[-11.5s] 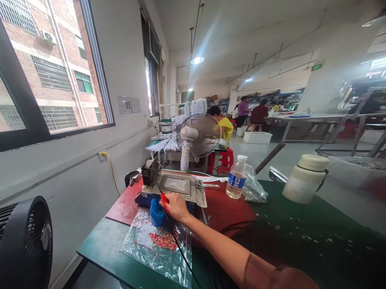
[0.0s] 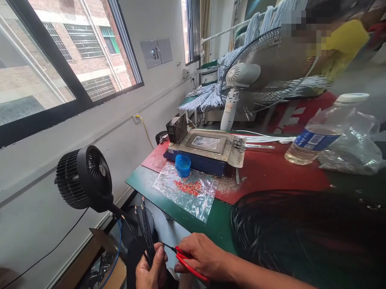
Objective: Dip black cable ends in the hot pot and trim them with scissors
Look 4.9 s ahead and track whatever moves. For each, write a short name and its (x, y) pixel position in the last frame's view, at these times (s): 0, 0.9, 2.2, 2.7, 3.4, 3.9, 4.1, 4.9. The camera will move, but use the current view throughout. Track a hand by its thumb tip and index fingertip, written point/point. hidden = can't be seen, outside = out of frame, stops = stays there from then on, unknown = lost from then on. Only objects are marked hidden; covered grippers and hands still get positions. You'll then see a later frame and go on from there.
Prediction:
red-handled scissors: (182, 258) (186, 242) (186, 243) (185, 247) (185, 245) (186, 242) (185, 244) (185, 240)
bunch of black cables: (147, 238) (159, 241) (161, 240) (160, 241) stops
left hand: (162, 246)/(161, 244) (174, 257)/(174, 256) (173, 255)/(180, 272) (172, 255)/(178, 270) (172, 252)/(179, 274) (172, 251)/(179, 273) (172, 251)/(180, 274) (173, 255)/(176, 281)
right hand: (177, 269)/(192, 268) (174, 249)/(188, 267) (176, 248)/(188, 272) (178, 263)/(182, 274) (176, 257)/(189, 266) (176, 251)/(188, 264) (177, 253)/(189, 264) (180, 268)/(174, 255)

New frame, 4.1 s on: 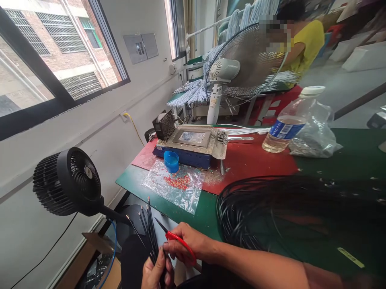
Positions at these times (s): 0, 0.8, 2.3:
red-handled scissors: (174, 238) (174, 234) (168, 261)
left hand: (162, 247)/(171, 267) (163, 250)/(167, 275) (160, 245)/(159, 242)
right hand: (165, 248)/(178, 256) (169, 262)/(164, 250) (167, 261)/(171, 263)

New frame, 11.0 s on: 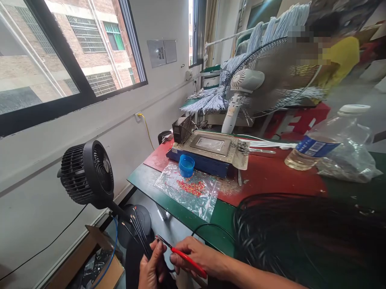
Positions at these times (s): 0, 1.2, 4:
red-handled scissors: (180, 254) (180, 252) (190, 215)
single black cable: (165, 263) (164, 262) (181, 244)
right hand: (170, 259)/(179, 273) (172, 247)/(181, 279) (183, 228)/(182, 228)

